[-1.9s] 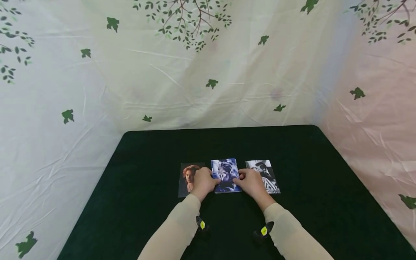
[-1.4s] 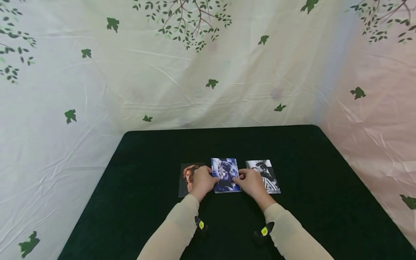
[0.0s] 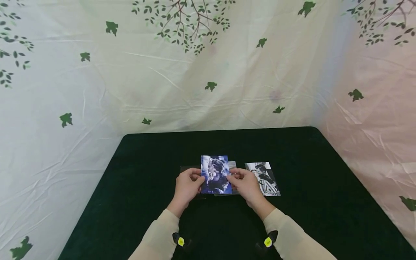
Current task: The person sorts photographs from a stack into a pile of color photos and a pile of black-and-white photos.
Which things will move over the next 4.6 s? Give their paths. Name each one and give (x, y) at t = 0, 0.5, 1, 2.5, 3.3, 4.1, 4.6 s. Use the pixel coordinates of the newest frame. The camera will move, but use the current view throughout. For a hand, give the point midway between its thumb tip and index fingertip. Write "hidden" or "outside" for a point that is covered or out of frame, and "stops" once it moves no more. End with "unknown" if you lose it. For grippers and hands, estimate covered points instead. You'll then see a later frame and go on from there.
blue-purple color photo: (215, 174) (207, 178) (199, 178) (192, 182) stops
left hand: (204, 175) (195, 179) (188, 179) (181, 182) stops
right hand: (229, 174) (219, 178) (211, 177) (204, 181) (204, 182) (204, 182) (212, 175)

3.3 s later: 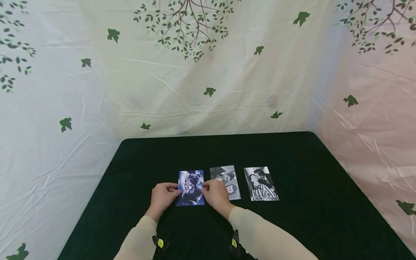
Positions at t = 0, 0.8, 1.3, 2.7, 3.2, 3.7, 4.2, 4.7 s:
left hand: (180, 188) (180, 188) (180, 188) (215, 189) (215, 189) (215, 189) (214, 188) (214, 185)
right hand: (203, 187) (203, 187) (211, 180) (234, 188) (234, 188) (234, 188) (235, 187) (237, 182)

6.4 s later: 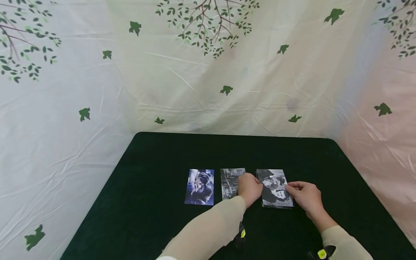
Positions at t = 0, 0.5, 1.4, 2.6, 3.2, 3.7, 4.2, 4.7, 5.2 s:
left hand: (261, 186) (259, 188) (259, 189) (260, 189) (232, 179) (223, 184) (225, 188) stops
right hand: (288, 186) (286, 188) (286, 189) (286, 189) (280, 182) (251, 187) (245, 188) stops

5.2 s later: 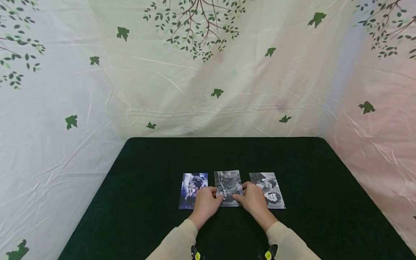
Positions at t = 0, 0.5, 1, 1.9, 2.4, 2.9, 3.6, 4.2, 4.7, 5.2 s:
gray black-and-white street scene photo: (229, 188) (229, 188) (231, 187) (243, 192) (258, 195) (261, 192) (270, 189) (267, 189) stops
left hand: (221, 192) (221, 193) (220, 192) (228, 188) (242, 193) (247, 189) (254, 186) stops
right hand: (239, 191) (239, 191) (243, 187) (255, 191) (268, 192) (275, 189) (283, 185) (279, 186) stops

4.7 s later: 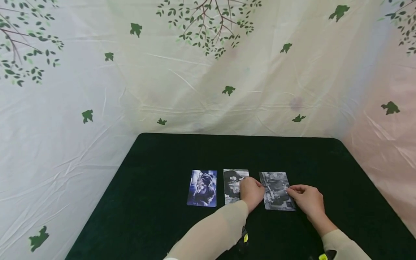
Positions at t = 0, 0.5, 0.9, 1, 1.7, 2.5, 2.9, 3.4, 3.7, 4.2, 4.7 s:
gray black-and-white street scene photo: (277, 191) (278, 191) (278, 192) (279, 192) (280, 193) (281, 194) (286, 191) stops
left hand: (263, 188) (264, 187) (264, 186) (264, 186) (264, 187) (264, 188) (266, 182) (229, 177) (215, 180) (226, 186) (229, 188)
right hand: (289, 189) (289, 189) (289, 190) (289, 190) (289, 190) (290, 190) (292, 188) (294, 183) (267, 185) (249, 188) (248, 190)

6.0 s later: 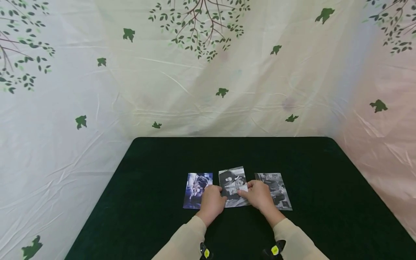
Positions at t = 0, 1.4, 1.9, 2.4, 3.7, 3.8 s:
black-and-white photo of people in stripes: (234, 186) (241, 186) (246, 188) (255, 190) (268, 189) (269, 188)
left hand: (224, 193) (225, 184) (233, 185) (240, 187) (253, 184) (255, 184)
right hand: (243, 191) (253, 183) (259, 185) (269, 184) (282, 184) (283, 183)

